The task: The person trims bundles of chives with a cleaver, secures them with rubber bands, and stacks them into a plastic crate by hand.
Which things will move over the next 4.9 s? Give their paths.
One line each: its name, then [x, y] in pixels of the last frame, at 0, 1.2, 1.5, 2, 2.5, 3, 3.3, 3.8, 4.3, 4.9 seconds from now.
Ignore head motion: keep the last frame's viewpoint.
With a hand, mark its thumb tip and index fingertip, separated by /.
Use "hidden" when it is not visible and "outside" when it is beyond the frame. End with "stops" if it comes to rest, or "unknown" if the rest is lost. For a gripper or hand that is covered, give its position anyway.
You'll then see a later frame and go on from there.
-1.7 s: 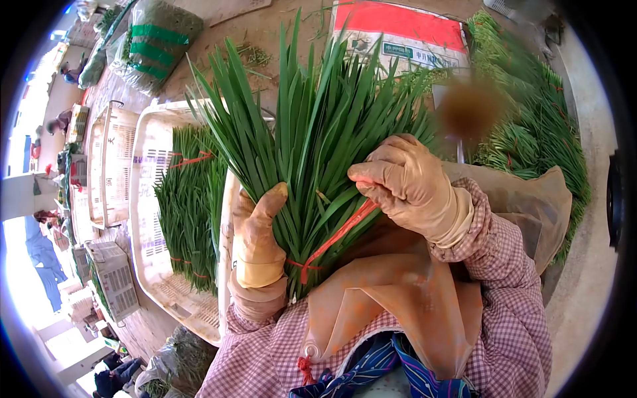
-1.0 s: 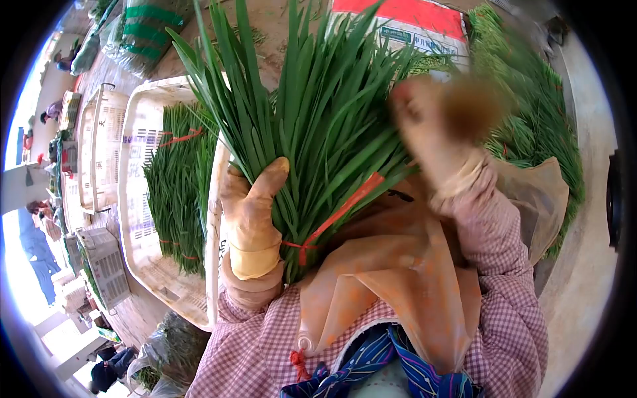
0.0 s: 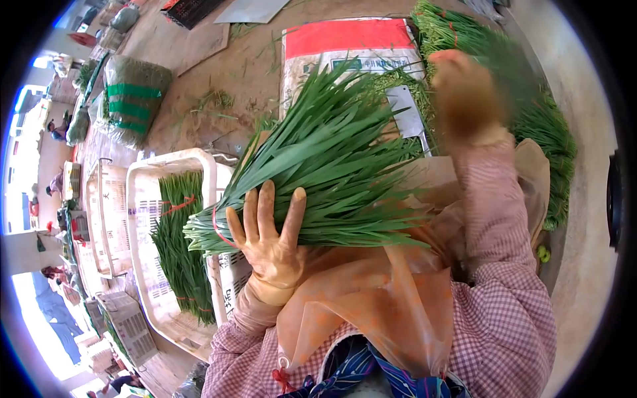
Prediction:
chive bundle with red tie: [299, 189] [298, 192] [287, 197] [296, 190] [295, 192] [281, 216] [260, 220] [275, 180] [294, 174] [293, 170]
left hand: [293, 242]/[296, 189] [260, 193]/[261, 177] [257, 200]/[258, 180] [261, 200]/[249, 177] [252, 177]/[240, 174] [305, 290]/[296, 270] [249, 259]/[229, 223] [282, 206]/[235, 162] [326, 202]/[260, 149] [323, 190]/[260, 142]
right hand: [432, 66]/[427, 61] [399, 118]/[396, 104] [317, 148]/[321, 141] [378, 95]/[380, 83] [402, 164]/[394, 153] [319, 224]/[298, 161] [327, 230]/[310, 171] [312, 245]/[300, 151] [302, 115]/[306, 63] unknown

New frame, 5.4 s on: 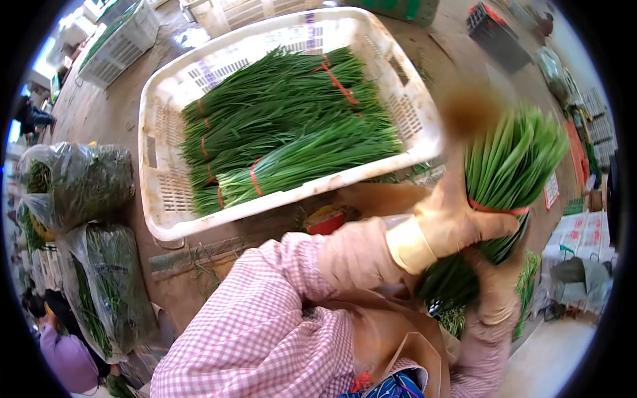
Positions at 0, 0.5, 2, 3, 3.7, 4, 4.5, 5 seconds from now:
chive bundle with red tie: [488, 214] [282, 107] [302, 126] [306, 118] [300, 125] [300, 127] [320, 114] [305, 111]
left hand: [510, 227]/[481, 131] [109, 126]/[104, 111] [260, 140]/[255, 121] [259, 133]/[251, 125] [257, 131]/[251, 127] [259, 131]/[253, 126] [304, 129]/[298, 93] [302, 109]/[297, 103]
right hand: [465, 248]/[517, 199] [297, 107]/[253, 98] [400, 98]/[393, 100] [355, 103]/[357, 105] [334, 114]/[331, 112] [340, 109]/[338, 115] [482, 170]/[487, 166] [464, 137]/[466, 133]

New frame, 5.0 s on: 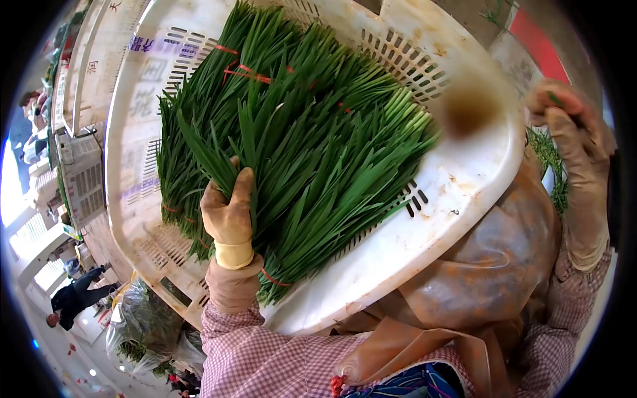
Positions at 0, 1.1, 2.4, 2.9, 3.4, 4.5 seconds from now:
chive bundle with red tie: [254, 164] [264, 166] [278, 163] stops
left hand: [247, 171]/[236, 159] [253, 171]/[242, 157] [297, 194]/[285, 171] [299, 196]/[291, 182] [299, 195]/[291, 182] [295, 192]/[288, 175]
right hand: [556, 115]/[549, 89] [318, 68]/[328, 78] [560, 154]/[561, 134] [329, 105]/[331, 99] [322, 120]/[328, 115] [325, 120]/[327, 105]

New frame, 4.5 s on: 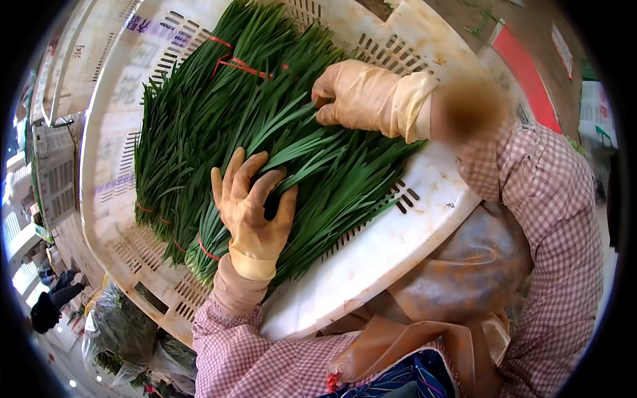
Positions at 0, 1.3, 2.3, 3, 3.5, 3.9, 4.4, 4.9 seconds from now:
chive bundle with red tie: [269, 159] [267, 157] hidden hidden hidden [376, 319] stops
chive bundle with red tie: hidden hidden [542, 307] [538, 274] [553, 310] hidden [526, 374] [521, 367]
left hand: [285, 189]/[280, 172] [288, 188]/[284, 172] [577, 275]/[587, 250] [543, 273]/[543, 254] [571, 295]/[577, 278] unknown
right hand: [320, 118]/[321, 104] [538, 56]/[526, 45] [519, 308]/[519, 305] [535, 284]/[531, 298] [545, 318]/[552, 319] unknown

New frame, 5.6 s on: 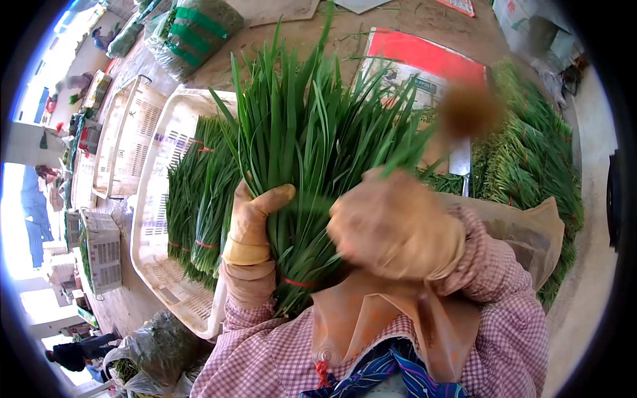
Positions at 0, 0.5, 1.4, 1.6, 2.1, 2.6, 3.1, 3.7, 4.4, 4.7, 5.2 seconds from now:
chive bundle with red tie: [309, 179] [319, 179] [324, 170] [314, 160] [324, 183] [323, 183] [383, 182] [419, 200] [349, 209] [359, 197] [454, 163]
left hand: [290, 191]/[288, 163] [298, 190]/[297, 160] [305, 189]/[302, 153] [292, 182]/[293, 149] [283, 187]/[289, 157] [286, 192]/[291, 160] [337, 309]/[389, 272] [332, 236]/[309, 176] [344, 291]/[359, 276] [358, 236]/[341, 181] [441, 203]/[432, 138]
right hand: [347, 237]/[338, 228] [355, 142]/[360, 132] [412, 95]/[409, 72] [336, 243]/[326, 191] [362, 256]/[360, 214] [369, 250]/[350, 175] [398, 193]/[392, 145] [495, 119]/[497, 104] [378, 230]/[371, 168] [392, 230]/[401, 162] [519, 159]/[528, 107]

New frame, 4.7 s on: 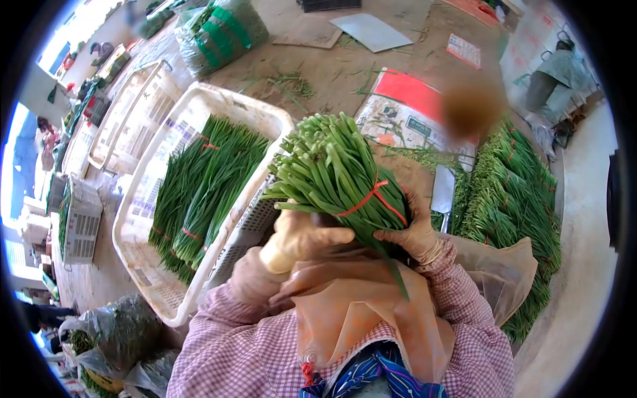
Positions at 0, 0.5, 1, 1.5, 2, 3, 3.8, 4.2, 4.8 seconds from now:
chive bundle with red tie: [209, 189] [209, 189] [209, 189] [209, 189] [209, 189] [213, 201] [228, 216] stops
chive bundle with red tie: [353, 194] [420, 180] [421, 188] [421, 189] [411, 168] [177, 126] [192, 195] [188, 193] [193, 171]
left hand: [347, 231]/[338, 184] [420, 214]/[418, 162] [425, 214]/[424, 168] [428, 214]/[424, 166] [423, 182]/[394, 132] [196, 224]/[181, 213] [191, 227]/[179, 215] [166, 222]/[156, 211] [173, 200]/[165, 188]
right hand: [375, 237]/[389, 181] [485, 172]/[496, 135] [493, 140]/[490, 136] [467, 157]/[466, 150] [412, 202]/[437, 161] [197, 118]/[154, 109] [197, 204]/[172, 204] [193, 205]/[175, 200] [250, 87]/[248, 80]

